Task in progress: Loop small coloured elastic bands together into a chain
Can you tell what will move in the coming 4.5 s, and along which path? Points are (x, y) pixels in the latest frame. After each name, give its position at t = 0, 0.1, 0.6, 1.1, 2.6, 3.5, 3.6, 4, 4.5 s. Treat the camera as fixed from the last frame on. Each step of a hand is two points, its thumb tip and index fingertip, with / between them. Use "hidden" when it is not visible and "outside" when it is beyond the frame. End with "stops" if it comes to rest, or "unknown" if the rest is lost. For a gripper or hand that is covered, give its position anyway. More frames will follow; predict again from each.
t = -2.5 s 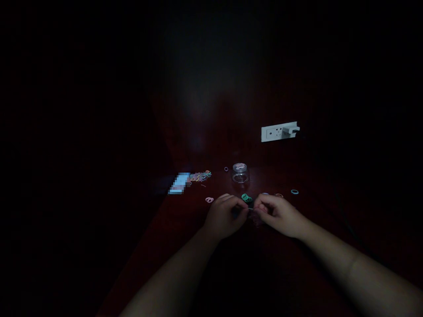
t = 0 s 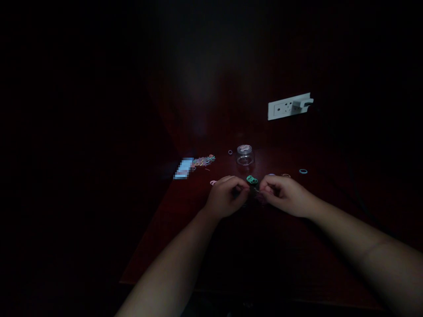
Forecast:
small pale elastic band: (254, 189) (255, 190) (258, 193) (257, 196) (258, 199) hidden hidden hidden hidden
left hand: (248, 190)/(249, 191) (250, 192)/(251, 190) (256, 196)/(257, 193) (253, 197)/(255, 197) (256, 203)/(255, 200) (221, 192)/(221, 192) (217, 194)/(218, 194) (215, 193)/(216, 195) (205, 176)/(209, 169)

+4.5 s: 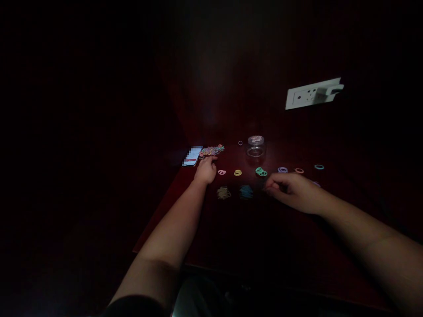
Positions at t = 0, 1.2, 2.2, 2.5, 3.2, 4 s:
small pink elastic band: hidden (270, 168) (269, 176) (270, 177) (268, 183) (269, 181)
left hand: (213, 165)/(217, 159) (266, 170)/(264, 161) (265, 176)/(267, 170) (265, 177)/(267, 170) (264, 184)/(270, 177) (264, 183)/(264, 180)
right hand: (267, 192)/(268, 194) (274, 175)/(274, 173) (272, 179)/(274, 180) (273, 180)/(275, 182) (268, 187)/(272, 189) (272, 181)/(277, 186)

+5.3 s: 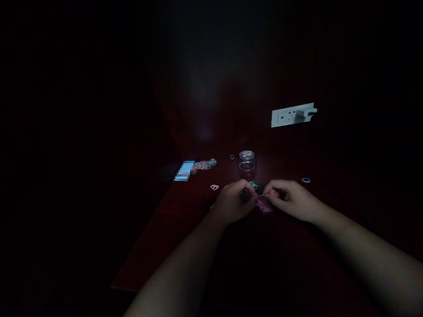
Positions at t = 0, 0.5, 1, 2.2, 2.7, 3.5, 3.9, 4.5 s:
small pink elastic band: hidden hidden hidden hidden hidden (234, 175) (260, 183) (262, 190)
left hand: (256, 197)/(254, 196) (249, 194)/(252, 191) (248, 195)/(251, 192) (209, 173)/(212, 171) (209, 171)/(211, 169) (231, 176)/(229, 174) (257, 186)/(250, 180) (259, 194)/(259, 185)
right hand: (265, 197)/(268, 201) (269, 200)/(269, 204) (271, 201)/(270, 205) (268, 197)/(272, 204) (266, 196)/(272, 204) (265, 194)/(266, 199) (266, 189)/(263, 185) (265, 190)/(266, 192)

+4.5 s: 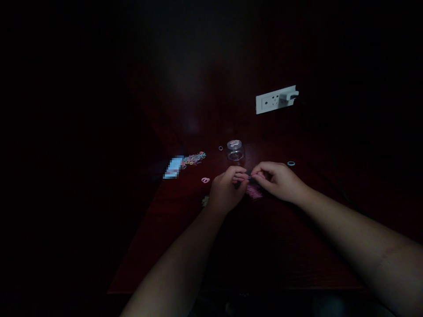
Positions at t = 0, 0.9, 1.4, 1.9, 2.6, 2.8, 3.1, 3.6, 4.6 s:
left hand: (247, 181)/(247, 173) (245, 180)/(245, 174) (245, 181)/(246, 174) (246, 182)/(248, 175) (247, 182)/(248, 176) (247, 182)/(249, 175) (247, 183)/(249, 175) (246, 182)/(249, 175) (247, 183)/(248, 182)

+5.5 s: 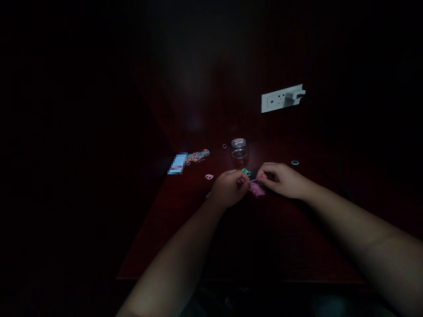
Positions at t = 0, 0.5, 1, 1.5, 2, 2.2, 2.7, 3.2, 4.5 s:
left hand: (248, 182)/(249, 183) (246, 181)/(247, 181) (245, 180)/(247, 180) (241, 178)/(243, 179) (230, 175)/(233, 174) (202, 171)/(205, 168) (210, 176)/(208, 175) (209, 175)/(208, 176) (210, 172)/(210, 172)

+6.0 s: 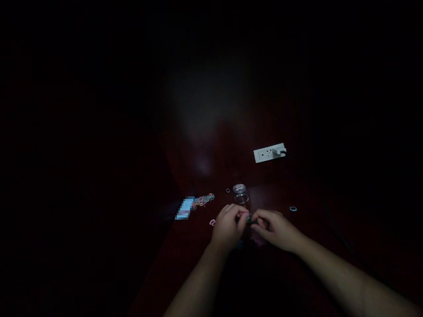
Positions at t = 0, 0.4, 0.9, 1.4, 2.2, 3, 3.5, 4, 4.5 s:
left hand: (245, 216)/(247, 218) (251, 225)/(252, 223) (252, 228)/(252, 226) (252, 230)/(252, 229) (252, 231)/(250, 226) (248, 229)/(249, 230) (248, 229)/(249, 229) (250, 230)/(250, 227) (251, 229)/(249, 226)

